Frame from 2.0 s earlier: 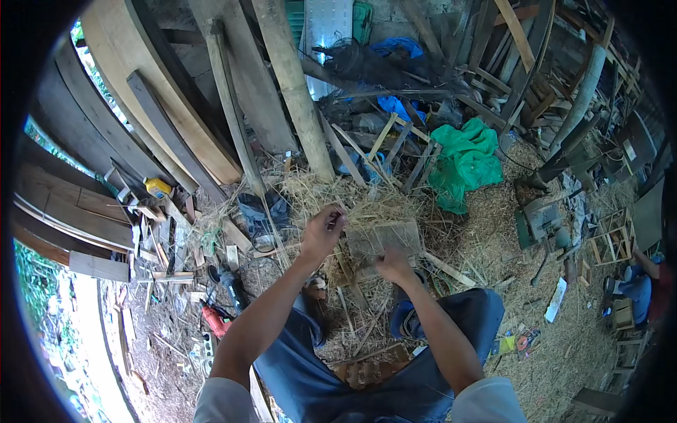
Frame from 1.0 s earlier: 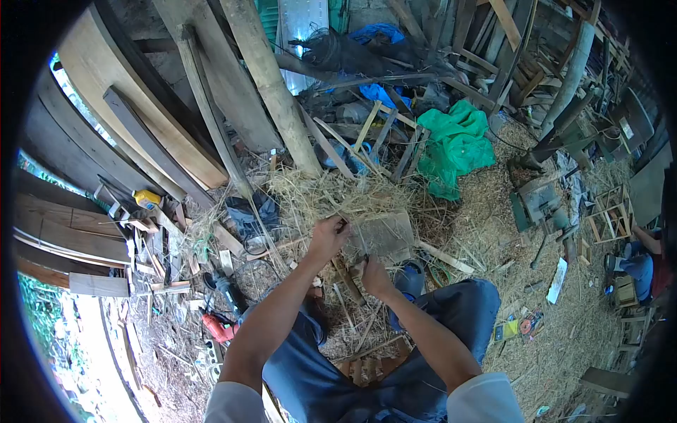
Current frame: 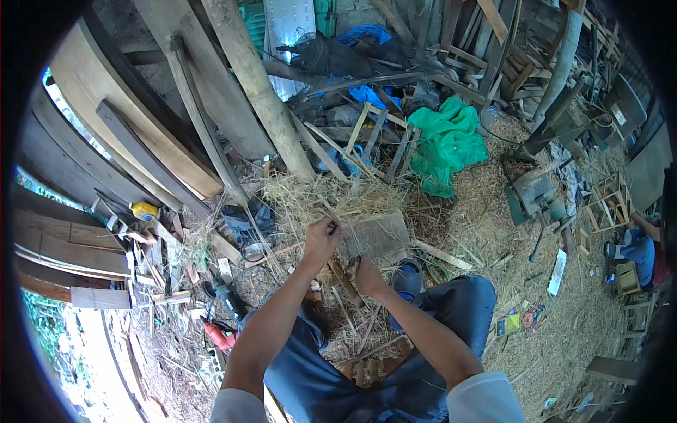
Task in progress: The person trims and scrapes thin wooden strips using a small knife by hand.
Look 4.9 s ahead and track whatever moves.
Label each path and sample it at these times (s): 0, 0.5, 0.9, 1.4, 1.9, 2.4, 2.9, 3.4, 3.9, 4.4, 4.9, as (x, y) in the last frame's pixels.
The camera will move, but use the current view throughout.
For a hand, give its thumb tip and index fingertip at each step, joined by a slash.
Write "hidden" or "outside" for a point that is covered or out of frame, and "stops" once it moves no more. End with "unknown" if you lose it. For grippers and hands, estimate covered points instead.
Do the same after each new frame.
small knife with black handle: (358, 261) (357, 256) (359, 256) (354, 263) (363, 213) (388, 215) (317, 305) (338, 284) (332, 316) (329, 289) (314, 311)
thin wooden strip: (340, 229) (339, 223) (340, 224) (294, 203) (272, 269) (309, 303) (288, 296) (304, 300) (295, 306) (297, 305) (294, 298)
left hand: (340, 227)/(337, 225) (341, 227)/(338, 223) (343, 228)/(339, 226) (302, 206)/(298, 202) (263, 286)/(258, 277) (284, 340)/(280, 334) (276, 303)/(277, 295) (285, 325)/(282, 318) (276, 314)/(274, 310) (288, 330)/(285, 326) (287, 328)/(287, 325)
right hand: (356, 264)/(362, 264) (358, 266)/(363, 261) (365, 277)/(371, 270) (356, 263)/(364, 253) (336, 226)/(323, 229) (361, 225)/(348, 230) (302, 294)/(287, 282) (323, 280)/(320, 283) (303, 294)/(294, 292) (306, 284)/(302, 287) (291, 310)/(295, 309)

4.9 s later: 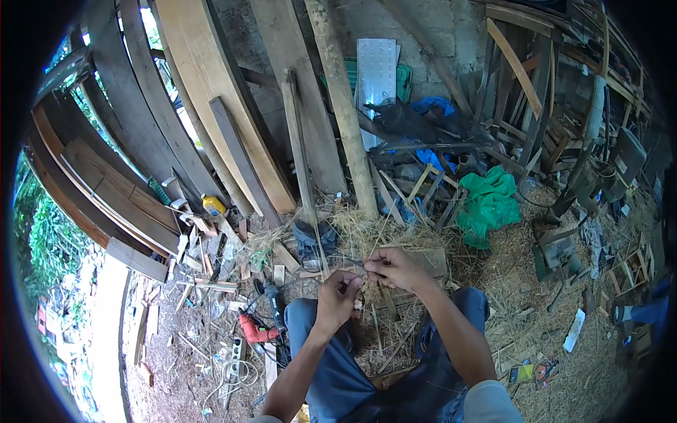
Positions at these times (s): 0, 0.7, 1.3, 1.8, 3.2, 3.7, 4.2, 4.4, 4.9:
small knife with black handle: (381, 271) (389, 263) (407, 245) (416, 234) (386, 246) (395, 243) (435, 229) (440, 234) (396, 246)
thin wooden strip: (370, 259) (373, 241) (380, 241) (381, 235) (382, 230) (383, 235) (391, 231) (381, 225) (387, 239)
left hand: (359, 280)/(358, 280) (364, 258)/(363, 258) (358, 260)/(357, 257) (355, 259)/(353, 256) (366, 251)/(364, 247) (369, 254)/(367, 250) (360, 258)/(359, 256) (350, 255)/(349, 253) (368, 253)/(369, 249)
right hand: (367, 266)/(368, 268) (375, 252)/(372, 249) (398, 228)/(394, 233) (407, 220)/(404, 225) (374, 239)/(371, 237) (383, 234)/(383, 237) (427, 203)/(425, 206) (430, 211)/(428, 213) (384, 237)/(382, 242)

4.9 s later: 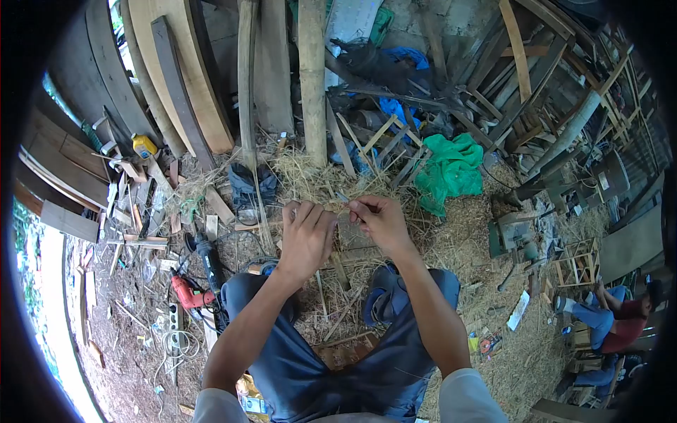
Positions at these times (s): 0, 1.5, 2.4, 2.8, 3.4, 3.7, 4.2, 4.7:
small knife with black handle: (367, 217) (388, 219) (360, 242) (354, 253) (417, 234) (363, 258) (365, 258) (408, 231)
thin wooden strip: (358, 207) (373, 219) (341, 231) (344, 227) (344, 228) (279, 195) (287, 212) (350, 223)
left hand: (331, 224)/(333, 219) (345, 235)/(347, 233) (317, 247)/(314, 242) (316, 259)/(314, 254) (291, 268)/(290, 266) (311, 232)/(310, 228) (311, 230)/(311, 227) (293, 247)/(295, 244)
right hand: (352, 204)/(349, 209) (381, 200)/(376, 208) (345, 229)/(339, 214) (338, 235)/(331, 242) (407, 193)/(399, 202) (334, 232)/(334, 231) (334, 242)/(333, 234) (407, 191)/(400, 193)

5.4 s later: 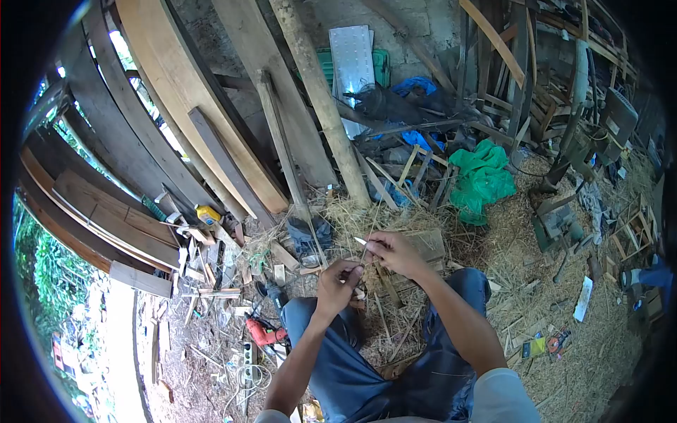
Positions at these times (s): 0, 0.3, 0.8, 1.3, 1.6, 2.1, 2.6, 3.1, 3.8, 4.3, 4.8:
small knife with black handle: (383, 254) (383, 252) (415, 245) (420, 240) (411, 250) (390, 251) (402, 245) (408, 255) (430, 233) (387, 254) (416, 248)
thin wooden strip: (368, 239) (368, 246) (357, 247) (375, 254) (361, 251) (368, 251) (376, 246) (355, 259) (355, 251) (361, 261) (353, 252)
left hand: (358, 270)/(357, 267) (360, 274)/(360, 272) (345, 287)/(347, 287) (353, 293)/(355, 292) (342, 287)/(346, 285) (348, 286)/(351, 280) (348, 290)/(351, 286) (331, 292)/(332, 288) (332, 298)/(333, 295) (348, 290)/(347, 287) (338, 295)/(339, 293)
right hand: (370, 246)/(364, 239) (371, 244)/(369, 247) (394, 218)/(389, 222) (400, 211)/(394, 217) (396, 220)/(387, 226) (375, 240)/(367, 246) (383, 232)/(380, 239) (390, 227)/(384, 231) (416, 199)/(409, 202) (372, 236)/(367, 242) (400, 218)/(393, 222)

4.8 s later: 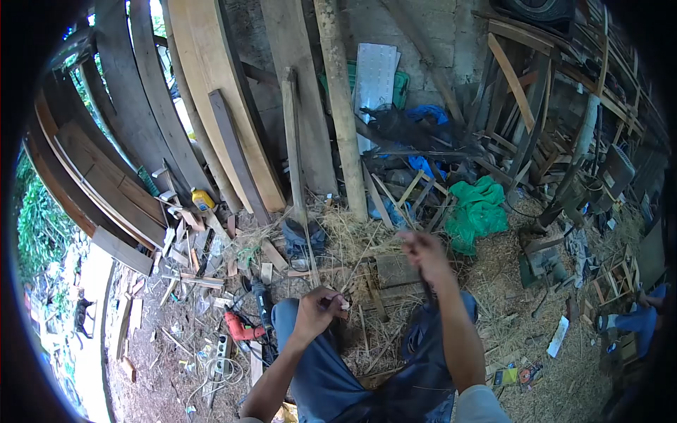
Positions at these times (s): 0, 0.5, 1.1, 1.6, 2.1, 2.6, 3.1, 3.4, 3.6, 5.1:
small knife with black handle: (419, 264) (417, 262) (402, 262) (385, 272) (396, 268) (385, 271) (402, 268) (436, 253) (393, 270) (417, 230)
thin wooden strip: (362, 259) (376, 267) (346, 247) (370, 264) (377, 268) (371, 270) (377, 264) (371, 255) (363, 250) (394, 242)
left hand: (341, 298)/(342, 297) (350, 304)/(350, 302) (349, 267)/(350, 266) (362, 281)/(364, 279) (363, 284)/(365, 285) (361, 283)/(363, 284) (358, 286)/(360, 288) (347, 282)/(349, 282) (351, 264)/(351, 264) (378, 251)/(378, 247)
right hand: (409, 234)/(401, 238) (405, 231)/(396, 235) (396, 237)/(391, 237) (370, 257)/(366, 253) (384, 258)/(382, 260) (370, 260)/(372, 268) (395, 237)/(393, 243) (432, 225)/(426, 230) (380, 250)/(379, 256) (408, 231)/(409, 232)

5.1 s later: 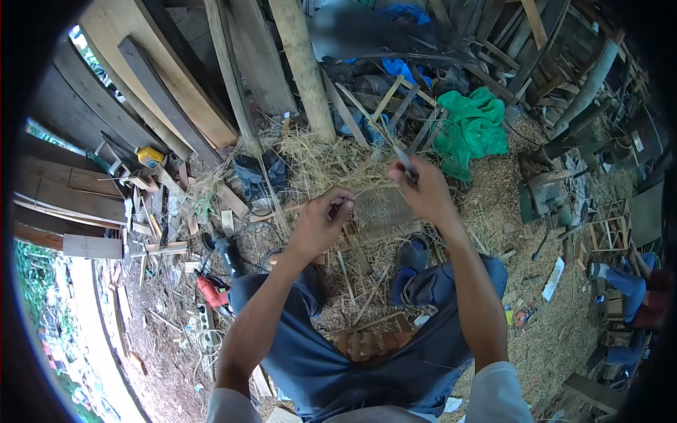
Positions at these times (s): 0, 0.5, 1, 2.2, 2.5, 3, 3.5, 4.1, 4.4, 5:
small knife with black handle: (408, 170) (381, 182) (372, 178) (409, 170) (388, 185) (407, 170) (364, 198) (422, 169) (392, 192) (374, 210)
thin wooden strip: (372, 189) (370, 158) (359, 163) (351, 165) (345, 156) (353, 161) (343, 177) (335, 167) (341, 184) (308, 186)
left hand: (349, 205)/(349, 199) (346, 187)/(344, 182) (340, 188)/(338, 185) (324, 197)/(321, 193) (315, 191)/(314, 188) (319, 201)/(321, 198) (319, 199)/(319, 194) (297, 205)/(296, 202) (307, 190)/(307, 186) (271, 174)/(274, 171)
right hand: (393, 173)/(394, 172) (370, 171)/(366, 168) (357, 171)/(354, 171) (395, 144)/(390, 143) (375, 160)/(369, 155) (392, 141)/(384, 141) (346, 177)/(337, 174) (415, 130)/(407, 132) (380, 154)/(371, 156) (353, 204)/(347, 207)

